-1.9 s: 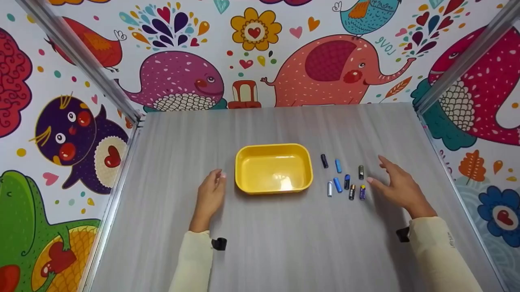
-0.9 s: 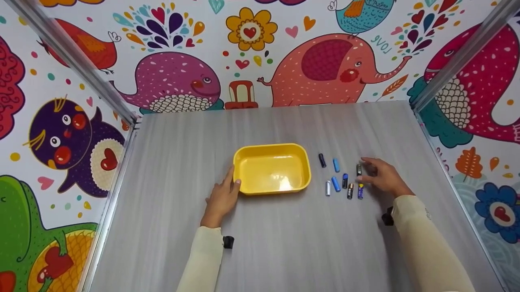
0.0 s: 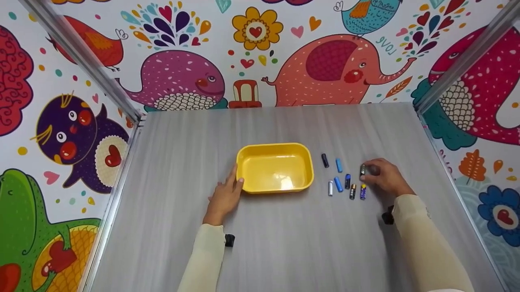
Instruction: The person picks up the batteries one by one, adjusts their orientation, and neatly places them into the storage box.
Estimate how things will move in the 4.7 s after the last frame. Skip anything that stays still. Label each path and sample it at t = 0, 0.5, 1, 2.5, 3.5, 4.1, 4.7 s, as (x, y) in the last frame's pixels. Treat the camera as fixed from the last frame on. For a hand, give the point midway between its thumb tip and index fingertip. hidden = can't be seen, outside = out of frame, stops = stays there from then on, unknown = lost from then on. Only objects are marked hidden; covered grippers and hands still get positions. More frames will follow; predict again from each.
dark green and black battery: (362, 170) (362, 168) (344, 159) (268, 156) (252, 164) (250, 168) (250, 171)
right hand: (361, 176) (361, 176) (342, 165) (267, 161) (251, 171) (248, 174) (248, 176)

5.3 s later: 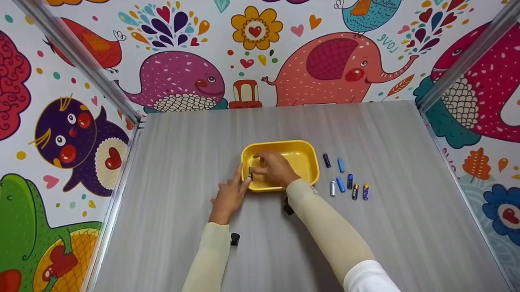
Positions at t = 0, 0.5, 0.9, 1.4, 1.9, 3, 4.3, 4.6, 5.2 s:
right hand: (252, 168) (282, 142) (310, 139) (332, 150) (338, 164) (337, 167) stops

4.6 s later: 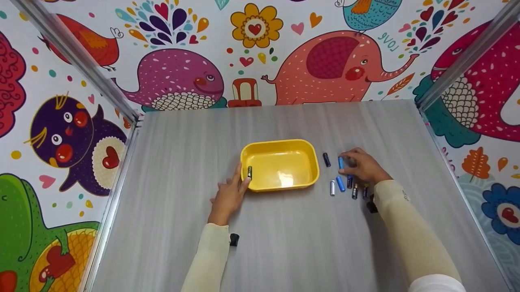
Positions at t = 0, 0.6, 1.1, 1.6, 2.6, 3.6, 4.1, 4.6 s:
light blue battery: (340, 162) (340, 161) (330, 152) (318, 149) (290, 156) (266, 162) (257, 165) (255, 165)
right hand: (337, 168) (337, 167) (328, 156) (316, 154) (288, 159) (263, 167) (255, 170) (252, 171)

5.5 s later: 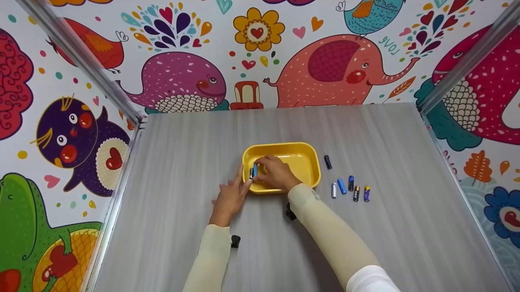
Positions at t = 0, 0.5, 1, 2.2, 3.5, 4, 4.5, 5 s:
right hand: (253, 175) (253, 178) (253, 179) (253, 171) (324, 142) (328, 155) (326, 164) (325, 166)

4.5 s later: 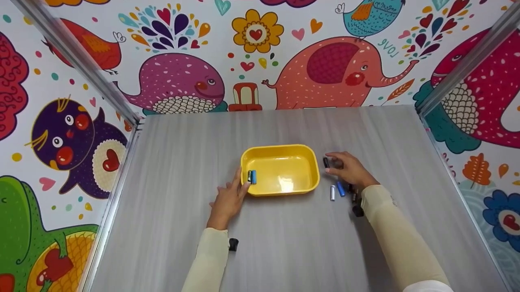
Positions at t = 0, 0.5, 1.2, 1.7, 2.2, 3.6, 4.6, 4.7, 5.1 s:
dark navy battery: (327, 163) (326, 163) (326, 164) (327, 163) (327, 159) (301, 154) (271, 165) (269, 165) (262, 170)
right hand: (325, 166) (324, 168) (324, 169) (325, 168) (325, 163) (299, 159) (269, 169) (267, 171) (259, 175)

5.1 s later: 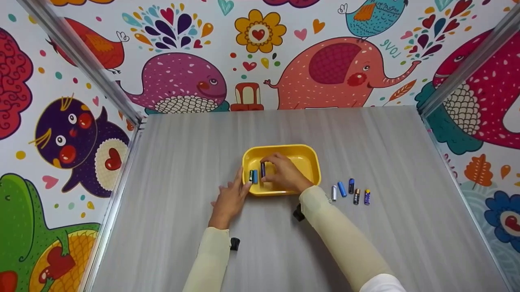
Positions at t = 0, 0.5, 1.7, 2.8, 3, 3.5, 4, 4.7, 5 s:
right hand: (261, 175) (258, 177) (257, 181) (262, 175) (266, 172) (289, 159) (329, 159) (362, 182) (365, 191)

